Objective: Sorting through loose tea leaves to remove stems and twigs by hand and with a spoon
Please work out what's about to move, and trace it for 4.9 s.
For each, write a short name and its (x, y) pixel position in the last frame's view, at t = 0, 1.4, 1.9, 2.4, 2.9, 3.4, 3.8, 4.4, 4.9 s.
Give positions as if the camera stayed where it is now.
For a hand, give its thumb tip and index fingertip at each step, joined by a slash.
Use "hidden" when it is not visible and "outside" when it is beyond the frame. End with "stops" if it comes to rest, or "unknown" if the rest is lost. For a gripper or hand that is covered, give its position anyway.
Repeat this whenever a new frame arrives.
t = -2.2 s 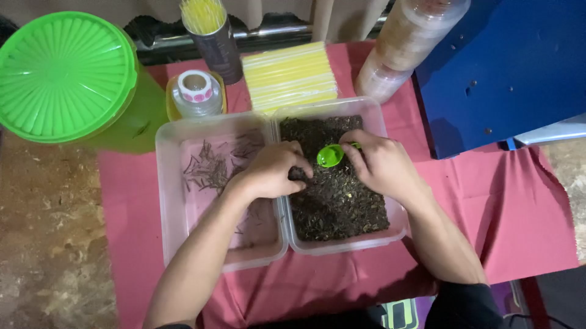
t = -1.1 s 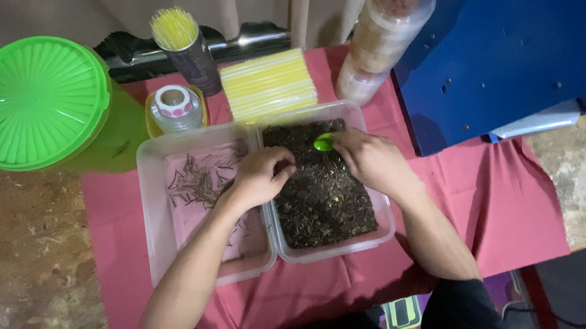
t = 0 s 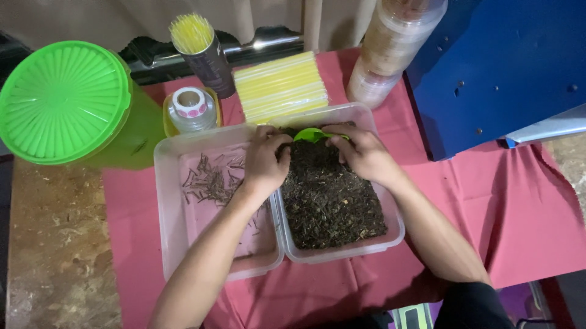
small green plastic spoon: (317, 135) (330, 131) (355, 133) (346, 146) (302, 171) (312, 164) (314, 161) (317, 167) (312, 198)
left hand: (288, 149)/(291, 141) (293, 147)/(292, 151) (292, 154)/(290, 151) (247, 182)/(244, 190) (263, 178)/(263, 174) (281, 170)/(284, 156) (282, 165)/(285, 157) (280, 160)/(283, 155) (283, 164)/(285, 152)
right hand: (334, 138)/(323, 127) (346, 146)/(338, 134) (363, 133)/(363, 131) (356, 138)/(351, 134) (317, 171)/(307, 165) (317, 163)/(313, 155) (319, 159)/(314, 155) (318, 163)/(316, 160) (314, 188)/(315, 189)

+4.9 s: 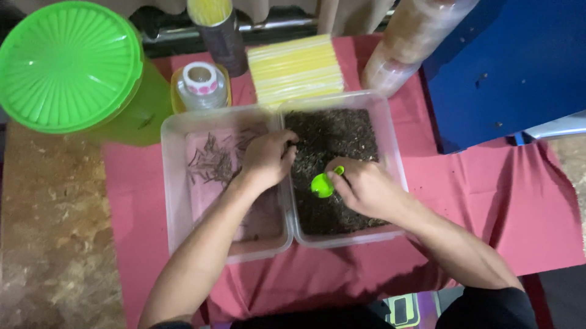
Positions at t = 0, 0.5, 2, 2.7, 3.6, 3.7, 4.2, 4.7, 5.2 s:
small green plastic spoon: (326, 182) (326, 174) (365, 145) (372, 139) (361, 135) (357, 137) (377, 131) (357, 142) (370, 117)
left hand: (294, 147)/(296, 136) (304, 214)/(307, 195) (311, 160)/(314, 148) (308, 156)/(311, 152) (307, 154)/(313, 150) (306, 154)/(313, 151) (306, 154)/(312, 153) (308, 150)/(315, 149) (309, 151)/(314, 148)
right hand: (329, 172)/(329, 173) (329, 159)/(331, 163) (371, 138)/(366, 132) (375, 131)/(378, 128) (361, 141)/(365, 151) (356, 144)/(366, 157) (376, 136)/(377, 129) (353, 139)/(350, 139) (374, 126)/(370, 117)

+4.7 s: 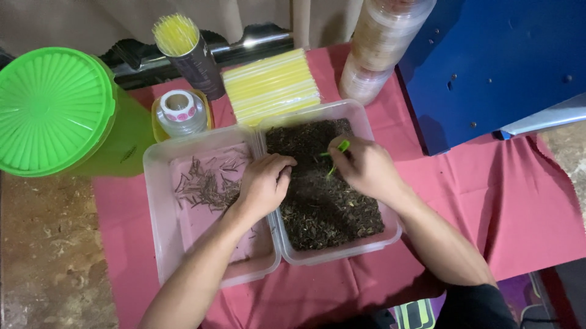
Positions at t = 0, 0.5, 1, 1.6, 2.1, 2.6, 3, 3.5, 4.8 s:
small green plastic spoon: (336, 154) (344, 129) (345, 136) (331, 144) (348, 135) (337, 160) (326, 138) (348, 139) (341, 161)
left hand: (289, 166)/(296, 164) (291, 167)/(296, 163) (289, 167)/(296, 165) (289, 166)/(294, 166) (291, 169)/(296, 168) (287, 166)/(294, 162) (286, 168)/(290, 150) (284, 165)/(287, 165) (286, 165)/(289, 166)
right hand: (331, 151)/(329, 151) (349, 138)/(344, 129) (345, 146)/(343, 140) (339, 151)/(332, 144) (353, 139)/(353, 138) (331, 156)/(327, 159) (340, 151)/(331, 142) (355, 147)/(350, 143) (335, 160)/(333, 166)

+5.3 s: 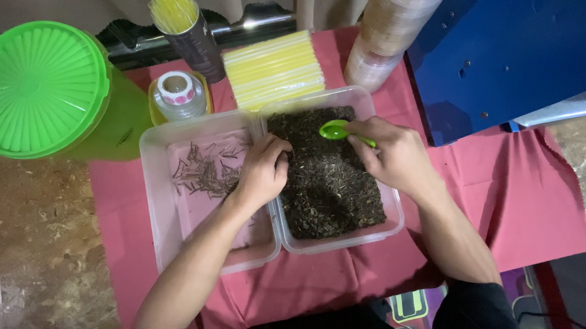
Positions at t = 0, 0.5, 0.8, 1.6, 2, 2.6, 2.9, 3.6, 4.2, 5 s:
small green plastic spoon: (341, 132) (356, 178) (354, 176) (336, 157) (334, 153) (342, 143) (334, 139) (338, 106) (358, 107) (357, 110)
left hand: (283, 151)/(289, 151) (293, 154)/(292, 153) (289, 159)/(293, 154) (293, 160)/(294, 154) (287, 149)/(289, 146) (291, 148)/(295, 144) (294, 150)/(297, 148) (298, 152)/(301, 145) stops
right hand: (347, 139)/(341, 129) (367, 163)/(368, 163) (362, 163)/(365, 159) (339, 151)/(339, 140) (338, 141)/(339, 136) (347, 133)/(348, 130) (342, 134)/(342, 133) (343, 120)/(348, 112) (365, 113)/(364, 105) (365, 124)/(361, 112)

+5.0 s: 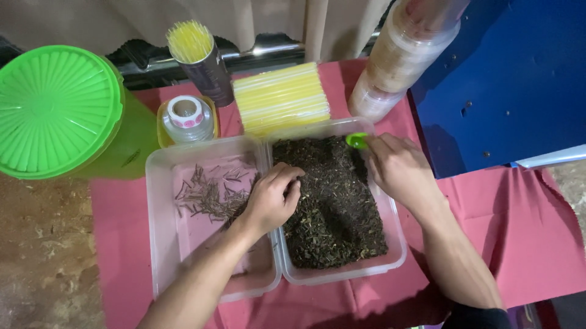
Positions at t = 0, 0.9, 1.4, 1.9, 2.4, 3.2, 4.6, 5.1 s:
small green plastic spoon: (360, 141) (339, 160) (334, 175) (339, 174) (337, 178) (350, 188) (345, 172) (334, 185)
left hand: (297, 180)/(303, 173) (294, 178)/(304, 173) (290, 176)/(300, 171) (307, 200)/(311, 183) (309, 196)/(310, 194) (301, 185)/(307, 178) (293, 177)/(300, 173) (263, 193)/(265, 189)
right hand: (368, 155)/(363, 143) (348, 163)/(338, 158) (351, 177)/(339, 171) (352, 177)/(346, 174) (351, 180)/(343, 176) (360, 184)/(359, 182) (362, 164)/(355, 163) (355, 177)/(345, 176)

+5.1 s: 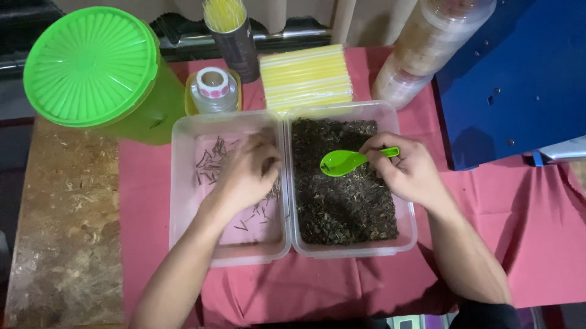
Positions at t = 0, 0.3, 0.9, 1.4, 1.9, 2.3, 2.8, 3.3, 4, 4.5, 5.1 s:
small green plastic spoon: (351, 161) (352, 166) (360, 158) (361, 157) (370, 146) (364, 159) (369, 135) (372, 136) (352, 134) (341, 145) (338, 146)
left hand: (280, 164)/(282, 161) (331, 175)/(319, 175) (299, 159)/(283, 177) (267, 167)/(269, 159) (292, 161)/(292, 156) (293, 151)/(296, 148) (288, 271)/(392, 264) (336, 221)/(339, 204) (302, 153)/(301, 148) (317, 159)/(312, 146) (315, 160)/(311, 149)
right hand: (373, 154)/(362, 152) (370, 156)/(361, 154) (377, 155)/(369, 149) (375, 154)/(370, 146) (379, 145)/(380, 141) (365, 158)/(368, 155) (379, 137)/(385, 138) (380, 139)/(381, 132) (365, 132)/(359, 126) (356, 148)/(350, 145) (350, 149)/(348, 150)

